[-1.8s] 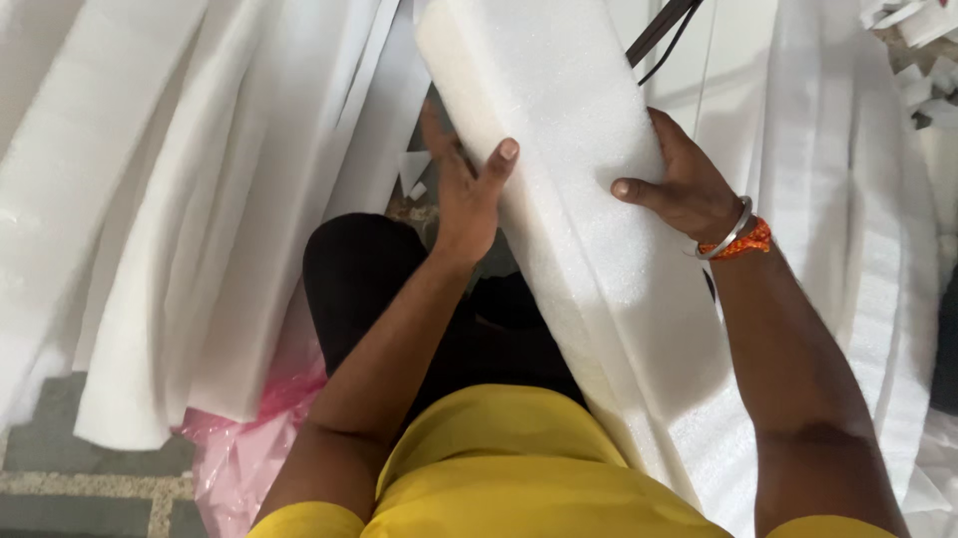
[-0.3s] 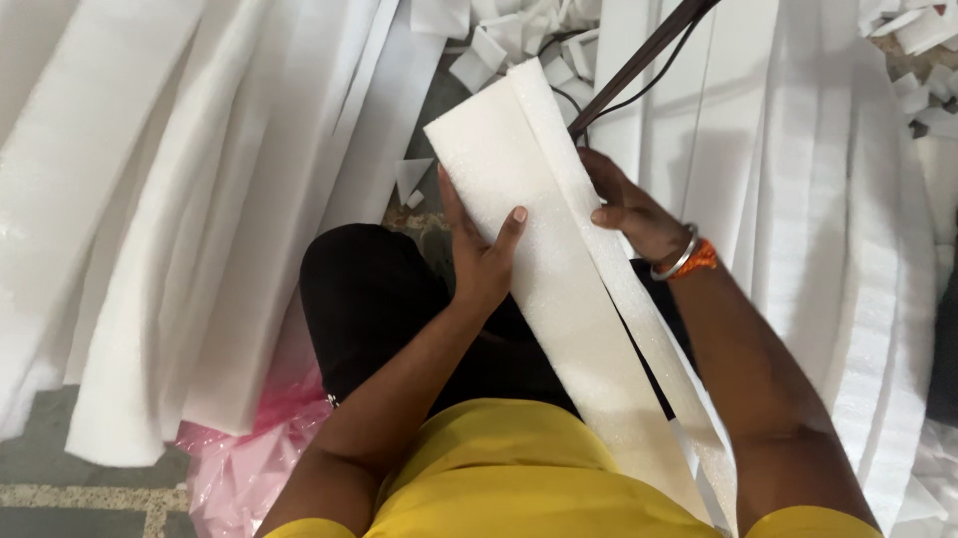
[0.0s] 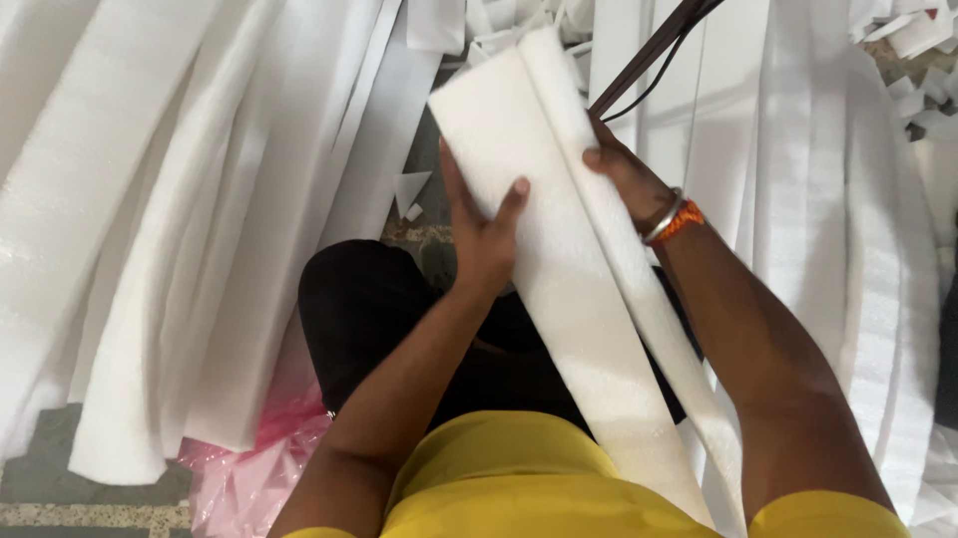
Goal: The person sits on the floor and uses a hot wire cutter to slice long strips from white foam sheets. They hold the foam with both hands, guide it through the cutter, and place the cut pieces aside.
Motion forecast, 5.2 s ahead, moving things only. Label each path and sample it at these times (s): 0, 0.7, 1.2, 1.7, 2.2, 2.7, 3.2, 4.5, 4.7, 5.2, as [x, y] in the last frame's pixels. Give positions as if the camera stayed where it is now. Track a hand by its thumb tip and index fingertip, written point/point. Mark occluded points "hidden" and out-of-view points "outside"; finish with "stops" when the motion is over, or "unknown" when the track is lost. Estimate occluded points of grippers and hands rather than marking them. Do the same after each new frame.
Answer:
long white foam strips: [584, 276] [579, 282] [586, 279] [576, 217] [568, 250] [584, 302] [542, 258] [563, 252] [565, 241] [570, 196]
left hand: [523, 183]/[441, 141] [514, 178]/[433, 139] [510, 169]/[437, 132] [493, 76]/[417, 35] [514, 145]/[424, 90] [531, 211]/[454, 159] [469, 141]/[383, 108] [501, 177]/[469, 135] [500, 160]/[468, 116] [492, 52]/outside
right hand: [591, 163]/[566, 115] [562, 165]/[551, 99] [577, 149]/[559, 156] [566, 63]/[544, 33] [549, 140]/[551, 49] [555, 204]/[564, 126] [576, 243]/[572, 181] [581, 188]/[565, 150] [581, 164]/[555, 146] [589, 54]/[568, 7]

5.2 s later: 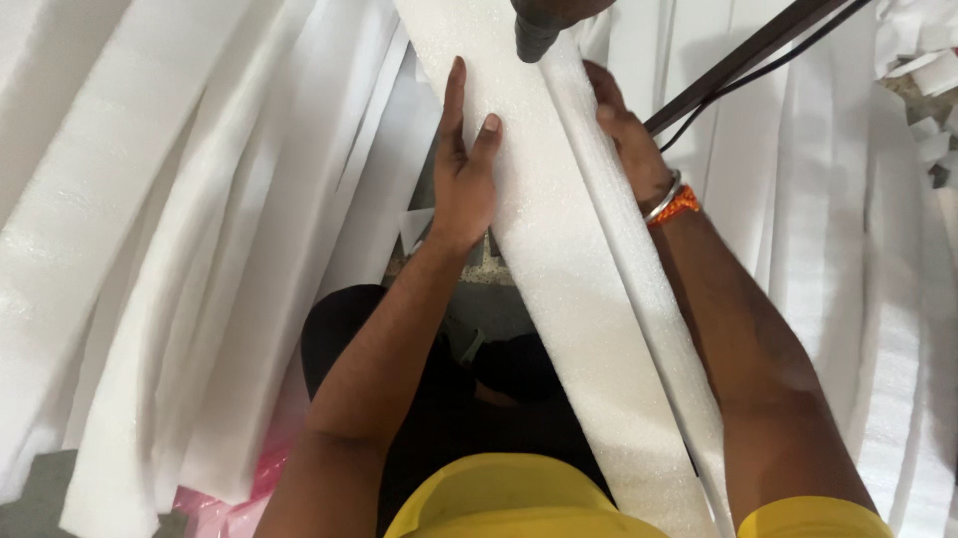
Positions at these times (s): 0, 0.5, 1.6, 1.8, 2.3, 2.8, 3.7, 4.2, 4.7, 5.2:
long white foam strips: [576, 254] [567, 268] [574, 353] [576, 360] [560, 332] [597, 334] [582, 328] [589, 290] [593, 294] [577, 327]
left hand: [496, 120]/[459, 59] [503, 185]/[460, 133] [516, 263]/[465, 203] [512, 267]/[468, 211] [471, 191]/[417, 143] [545, 281]/[504, 227] [522, 271]/[486, 222] [501, 161]/[461, 100] [517, 188]/[463, 126] [535, 290]/[496, 230]
right hand: [594, 116]/[573, 63] [547, 198]/[553, 96] [550, 300]/[552, 202] [540, 305]/[543, 210] [601, 336]/[596, 251] [600, 246]/[574, 243] [598, 237]/[580, 253] [595, 130]/[571, 145] [579, 181]/[570, 100] [565, 301]/[554, 202]

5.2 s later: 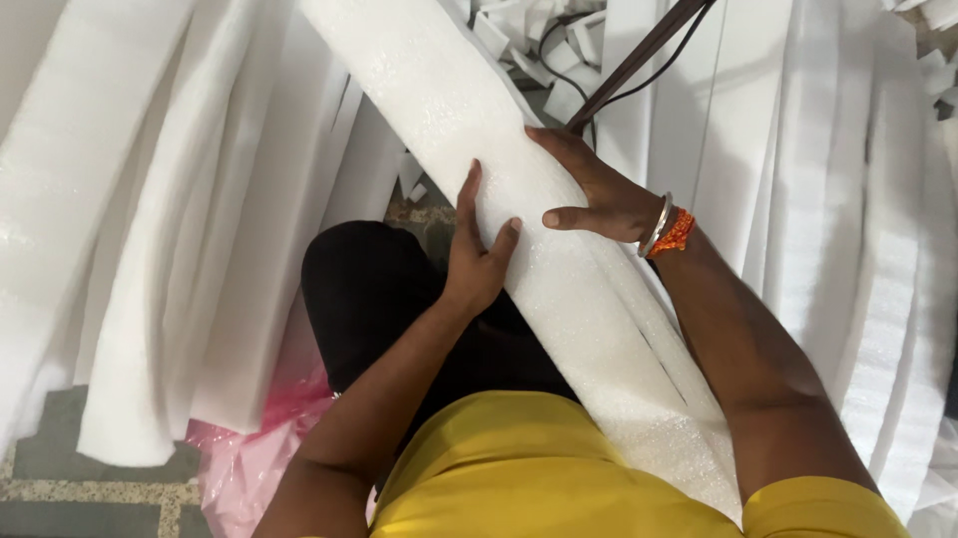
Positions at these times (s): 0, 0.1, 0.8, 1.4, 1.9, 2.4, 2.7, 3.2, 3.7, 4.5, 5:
long white foam strips: [557, 257] [555, 259] [555, 264] [566, 253] [555, 253] [560, 219] [560, 192] [541, 213] [542, 261] [531, 272] [533, 267]
left hand: [515, 222]/[474, 160] [518, 233]/[478, 173] [488, 189]/[436, 137] [510, 193]/[462, 137] [500, 195]/[460, 148] [491, 132]/[451, 79] [450, 33]/outside [493, 159]/[452, 103] [526, 297]/[492, 235] [467, 236]/[433, 182] [471, 238]/[436, 181]
right hand: [543, 226]/[533, 131] [542, 227]/[534, 141] [593, 247]/[576, 198] [576, 197]/[561, 147] [574, 197]/[560, 153] [574, 107]/[544, 80] [560, 3]/outside [556, 158]/[541, 66] [577, 260]/[553, 188] [529, 190]/[503, 143] [536, 187]/[511, 142]

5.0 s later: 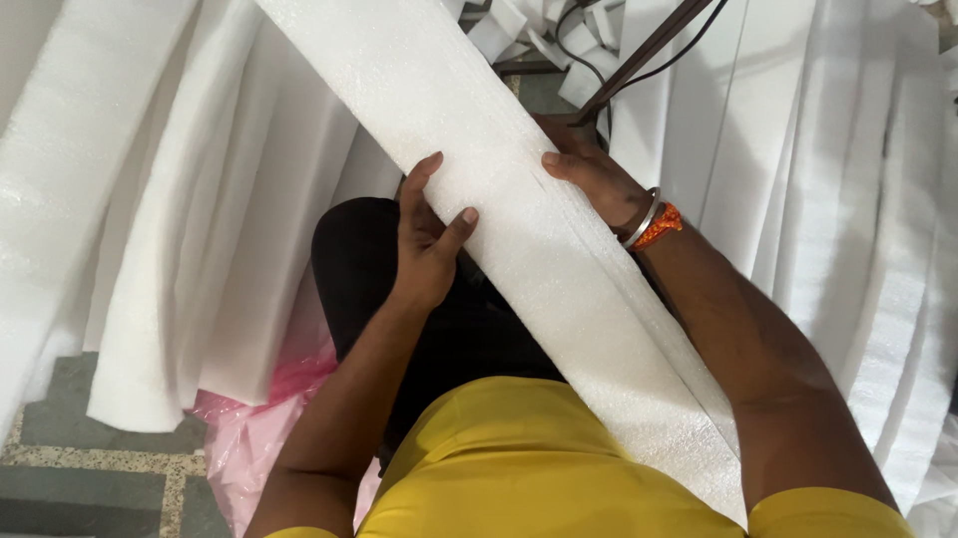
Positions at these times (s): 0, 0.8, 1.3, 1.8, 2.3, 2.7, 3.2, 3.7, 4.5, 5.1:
long white foam strips: [539, 247] [573, 189] [571, 192] [544, 214] [566, 229] [573, 230] [567, 213] [589, 168] [554, 220] [557, 223]
left hand: [476, 214]/[441, 155] [475, 44]/outside [481, 41]/outside [412, 55]/outside [518, 186]/[468, 132] [524, 182]/[468, 126] [511, 145]/[463, 91] outside [506, 160]/[469, 108] [513, 178]/[471, 114]
right hand: [544, 162]/[520, 117] [557, 4]/outside [552, 39]/outside [604, 194]/[586, 140] [562, 150]/[544, 124] [574, 151]/[552, 117] [575, 111]/[544, 120] outside [540, 157]/[545, 81] [584, 169]/[562, 135]

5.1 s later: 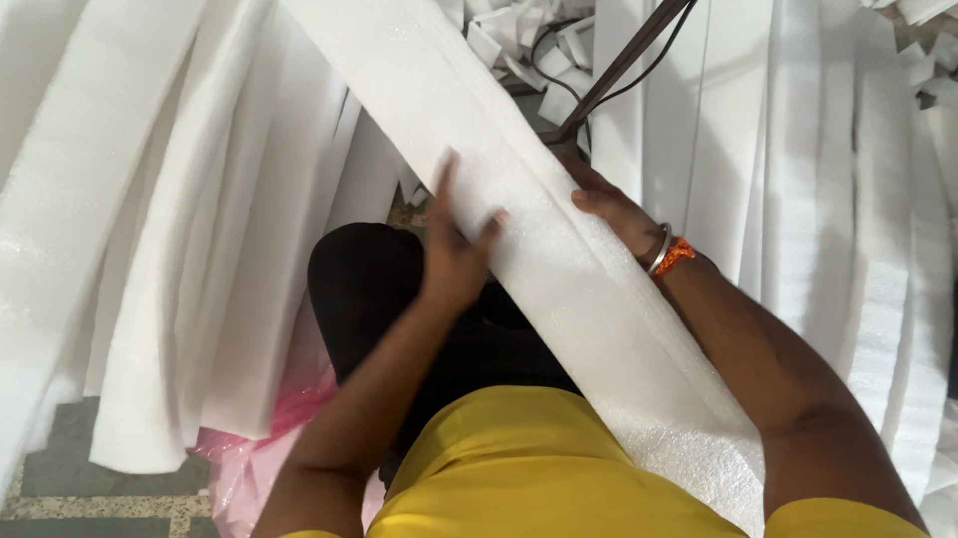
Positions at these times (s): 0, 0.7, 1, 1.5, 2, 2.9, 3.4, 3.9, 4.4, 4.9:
long white foam strips: [546, 254] [556, 252] [560, 248] [519, 232] [528, 247] [544, 248] [557, 244] [567, 218] [560, 223] [551, 247]
left hand: [500, 212]/[454, 151] [506, 216]/[476, 164] [500, 206]/[483, 165] [409, 137]/[347, 93] [487, 255]/[450, 205] [418, 122]/[370, 78] [504, 190]/[456, 130] [461, 73]/outside [474, 99]/[416, 15] [499, 188]/[456, 124]
right hand: [570, 201]/[547, 164] [568, 163]/[545, 164] [559, 168]/[545, 138] [584, 250]/[553, 188] [557, 214]/[518, 157] [579, 225]/[544, 167] [576, 176]/[555, 149] [546, 47]/[518, 41] [548, 83]/[532, 2] [551, 189]/[534, 120]

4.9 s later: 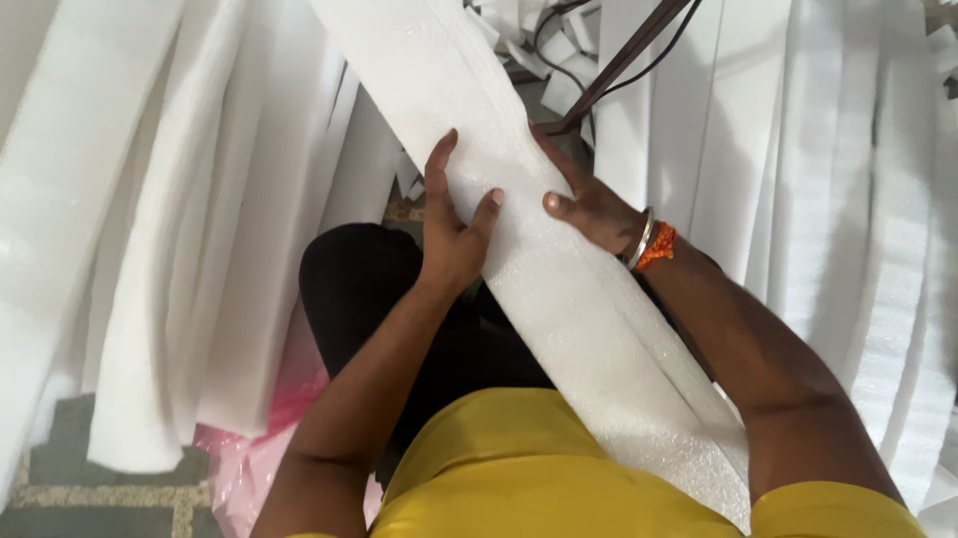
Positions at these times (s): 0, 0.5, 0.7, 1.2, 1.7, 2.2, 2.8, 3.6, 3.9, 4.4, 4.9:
long white foam strips: [546, 254] [539, 247] [540, 242] [548, 245] [541, 243] [537, 226] [553, 186] [535, 242] [538, 246] [543, 243] [547, 241]
left hand: [495, 194]/[451, 130] [414, 102]/[354, 45] [500, 189]/[458, 135] [499, 209]/[462, 154] [484, 190]/[441, 136] [484, 166]/[434, 113] [470, 58]/outside [514, 225]/[484, 169] [518, 239]/[494, 189] [454, 139]/[416, 83] [535, 234]/[480, 170]
right hand: [546, 196]/[531, 126] [570, 209]/[547, 169] [567, 204]/[553, 162] [554, 164]/[532, 140] [539, 155]/[527, 115] [546, 128]/[521, 107] [539, 19]/outside [556, 198]/[531, 131] [543, 219]/[523, 136] [569, 193]/[548, 134] [566, 174]/[539, 135]

